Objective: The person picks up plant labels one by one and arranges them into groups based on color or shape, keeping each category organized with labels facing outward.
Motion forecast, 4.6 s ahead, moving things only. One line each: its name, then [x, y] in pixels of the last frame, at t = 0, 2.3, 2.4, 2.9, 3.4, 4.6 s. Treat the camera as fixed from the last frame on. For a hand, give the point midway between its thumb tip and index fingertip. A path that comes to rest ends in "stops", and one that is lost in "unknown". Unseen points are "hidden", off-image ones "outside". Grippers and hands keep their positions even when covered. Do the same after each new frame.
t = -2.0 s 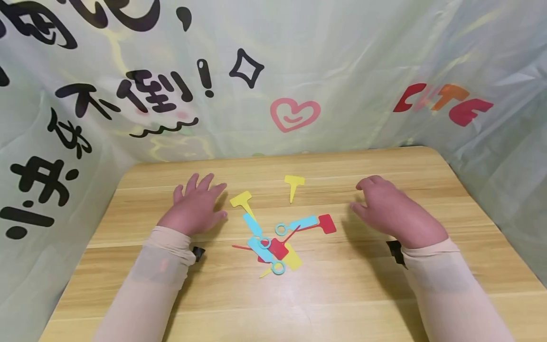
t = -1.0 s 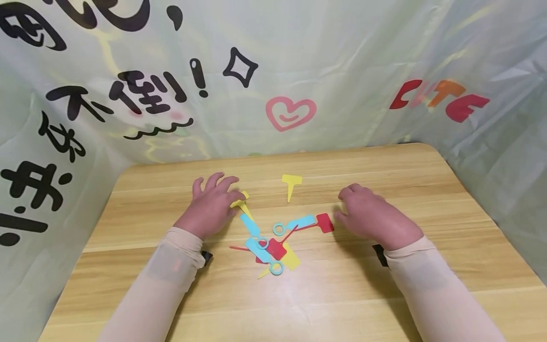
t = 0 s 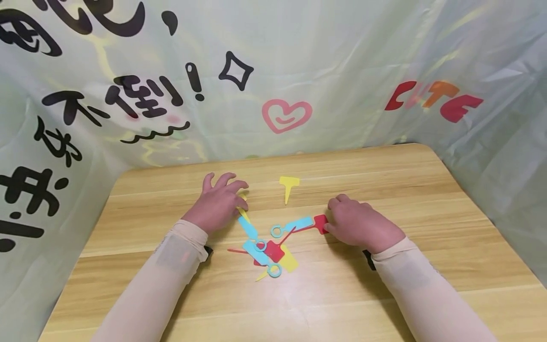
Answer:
yellow T-shaped plant label: [242, 202] hidden [197, 212] stops

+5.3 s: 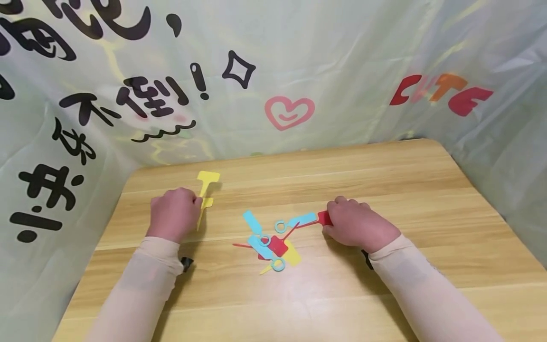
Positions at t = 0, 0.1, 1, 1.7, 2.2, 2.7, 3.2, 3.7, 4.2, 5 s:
yellow T-shaped plant label: [207, 181] [199, 182] [179, 206] [180, 207] [175, 202] stops
left hand: [200, 207] [192, 210] [169, 234] [170, 236] [175, 230] [199, 212] [204, 211] stops
right hand: [336, 227] [336, 227] [340, 227] [340, 227] [333, 227] [282, 257] [270, 266] [267, 256] [271, 240] [217, 219]

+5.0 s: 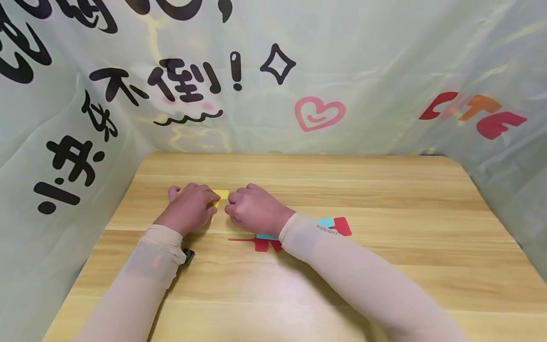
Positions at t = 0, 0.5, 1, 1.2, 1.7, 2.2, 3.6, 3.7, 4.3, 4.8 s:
red label with thin stem: [261, 244] [261, 244] [261, 244] [261, 244] [261, 244] hidden [286, 201] [290, 200] [303, 202] [304, 204]
left hand: [221, 206] [221, 205] [221, 205] [221, 205] [221, 204] [232, 201] [238, 210] stops
right hand: [237, 214] [245, 220] [245, 222] [245, 221] [250, 224] [238, 240] [289, 182] [294, 182] [310, 189] [314, 188]

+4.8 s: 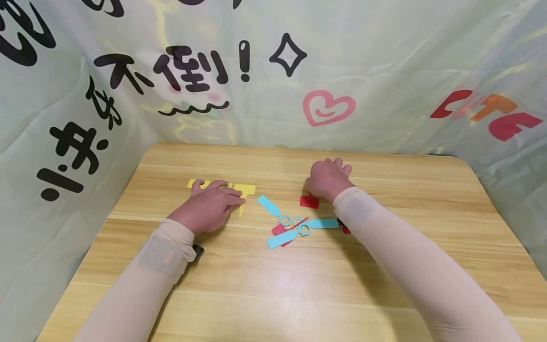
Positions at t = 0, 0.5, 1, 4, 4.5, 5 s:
right hand: [319, 185] [311, 208] [308, 223] unknown

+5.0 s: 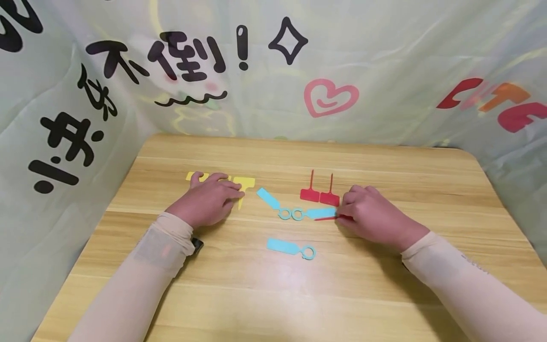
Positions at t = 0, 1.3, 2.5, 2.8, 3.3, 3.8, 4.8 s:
red label with thin stem: [345, 218] [356, 215] [348, 204] [348, 204] stops
right hand: [344, 222] [364, 211] [362, 196] [362, 196] [344, 217] [336, 223] [342, 225]

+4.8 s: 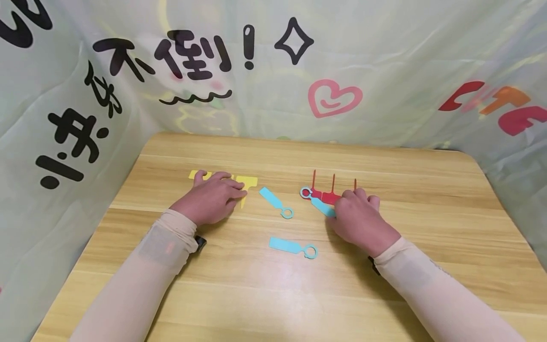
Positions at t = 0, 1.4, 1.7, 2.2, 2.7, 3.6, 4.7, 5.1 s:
light blue ring tag: [321, 205] [352, 243] [350, 242] [344, 239] stops
light blue ring tag: [291, 247] [291, 247] [291, 247] [291, 247] [290, 246] [310, 238] [367, 246] [363, 245]
right hand: [345, 224] [359, 269] [358, 269] [338, 267] [324, 262] [341, 244] [375, 226] [369, 226]

